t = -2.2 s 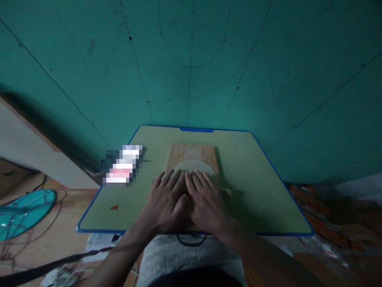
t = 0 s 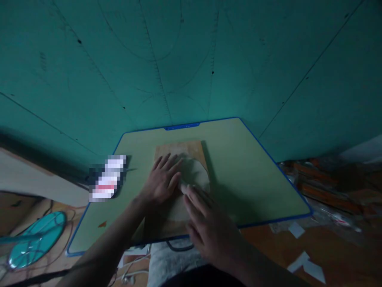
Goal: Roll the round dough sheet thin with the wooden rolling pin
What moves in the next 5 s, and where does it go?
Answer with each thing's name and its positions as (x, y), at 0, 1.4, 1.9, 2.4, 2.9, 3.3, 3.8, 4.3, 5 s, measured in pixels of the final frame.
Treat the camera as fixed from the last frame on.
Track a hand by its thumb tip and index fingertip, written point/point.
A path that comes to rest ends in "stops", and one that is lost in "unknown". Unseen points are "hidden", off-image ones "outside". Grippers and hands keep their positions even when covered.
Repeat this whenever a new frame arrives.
wooden rolling pin: (184, 189) (208, 176) (181, 187) (183, 163) (150, 174) (140, 170) stops
left hand: (181, 171)/(185, 159) (224, 141)/(219, 142) (159, 202)/(164, 184) (174, 169)/(170, 164) (149, 180)/(148, 183) (85, 172)/(91, 178) (88, 166)/(87, 178) (94, 174)/(96, 184) (96, 173)/(100, 183)
right hand: (191, 219)/(183, 194) (220, 187)/(214, 175) (195, 198)/(193, 181) (194, 146)/(192, 147) (209, 157)/(207, 149) (214, 155)/(211, 153) (212, 155)/(210, 157) stops

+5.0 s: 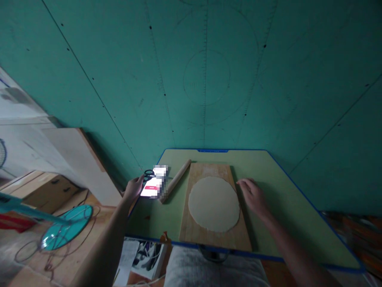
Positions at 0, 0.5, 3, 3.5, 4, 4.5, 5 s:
wooden rolling pin: (175, 181) (175, 181) (258, 238) (256, 237) stops
left hand: (144, 175)/(144, 184) (159, 184)/(157, 188) unknown
right hand: (240, 180)/(237, 184) (240, 181)/(237, 184) (300, 225)/(296, 239) stops

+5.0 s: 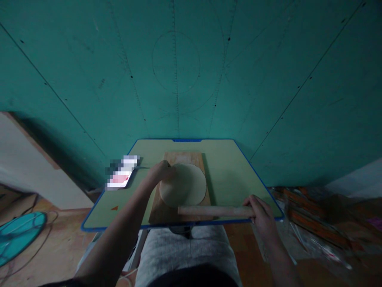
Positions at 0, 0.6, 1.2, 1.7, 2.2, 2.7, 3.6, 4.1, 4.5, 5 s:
wooden rolling pin: (218, 211) (221, 193) (215, 182) (213, 177) (214, 181) (214, 181) (214, 181) (214, 181) (214, 181) (227, 180)
round dough sheet: (183, 185) (174, 168) (169, 171) (173, 170) (173, 174) (174, 179) (182, 184) stops
left hand: (172, 170)/(170, 172) (174, 150)/(174, 151) (169, 147)/(172, 147) (173, 145)/(179, 146) (179, 153)/(183, 155) (159, 170)/(156, 177) (167, 165)/(169, 167) (178, 193)/(174, 173) (168, 180)/(166, 168) (154, 196)/(154, 182)
right hand: (248, 194)/(246, 206) (237, 172)/(239, 179) (215, 159)/(214, 162) (201, 156)/(202, 153) (192, 148)/(190, 151) (186, 158)/(199, 165) (198, 169)/(198, 169) (192, 177)/(190, 167) (209, 169)/(209, 160) (226, 186)/(229, 180)

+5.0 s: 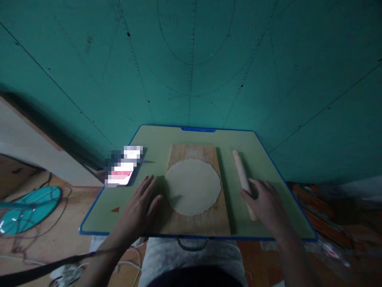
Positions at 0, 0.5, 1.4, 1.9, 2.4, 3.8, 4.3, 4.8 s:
wooden rolling pin: (245, 183) (229, 167) (203, 183) (186, 188) (191, 199) (218, 183) (212, 177) (200, 176)
left hand: (159, 196)/(160, 178) (156, 169)/(155, 154) (210, 155)/(206, 148) (187, 165)/(190, 158) (183, 168)/(187, 165) (214, 151)/(214, 152) (212, 153)/(214, 149) (199, 153)/(198, 148)
right hand: (242, 188)/(246, 181) (240, 179)/(236, 178) (203, 193)/(205, 174) (185, 214)/(179, 187) (212, 174)/(211, 172) (222, 198)/(220, 181) (208, 199)/(206, 172) (211, 200)/(196, 175)

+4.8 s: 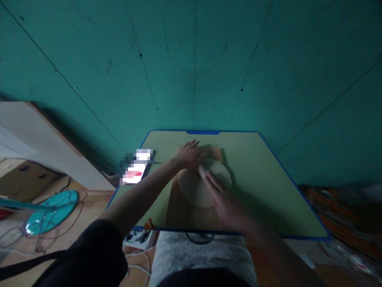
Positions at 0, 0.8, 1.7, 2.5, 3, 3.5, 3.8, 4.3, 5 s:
wooden rolling pin: (205, 175) (204, 181) (185, 188) (178, 188) (184, 186) (183, 192) (200, 179) (199, 172) (205, 190)
left hand: (204, 155)/(203, 150) (195, 163)/(199, 156) (190, 164)/(191, 157) (182, 168)/(184, 158) (178, 172)/(181, 160) (122, 163)/(124, 166) (125, 155)/(124, 146) (169, 169)/(172, 155) (208, 231)/(214, 205)
right hand: (217, 199)/(202, 174) (205, 191)/(200, 169) (183, 220)/(173, 193) (179, 222)/(171, 191) (184, 215)/(174, 188) (192, 214)/(181, 193) (216, 201)/(211, 180) (229, 182)/(219, 173) (196, 155)/(193, 156)

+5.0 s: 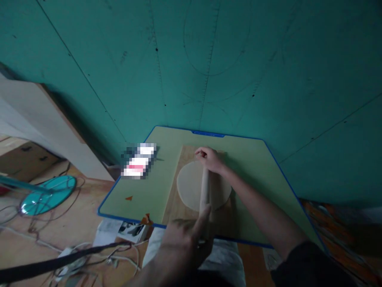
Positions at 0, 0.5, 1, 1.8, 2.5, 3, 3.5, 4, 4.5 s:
wooden rolling pin: (205, 191) (208, 187) (207, 187) (194, 197) (201, 177) (193, 182) (187, 190) (186, 195) (184, 194)
left hand: (205, 233)/(214, 208) (237, 238)/(234, 225) (245, 242)/(241, 215) (237, 274)/(232, 225) (193, 162)/(195, 160) (186, 180)/(186, 166) (177, 194)/(180, 175) (174, 200)/(177, 179) (173, 198)/(176, 180)
right hand: (199, 155)/(196, 156) (188, 160)/(182, 152) (184, 162)/(176, 155) (165, 173)/(157, 161) (207, 184)/(211, 185) (196, 188)/(200, 171) (191, 207)/(197, 183) (183, 222)/(190, 193) (178, 227)/(187, 196)

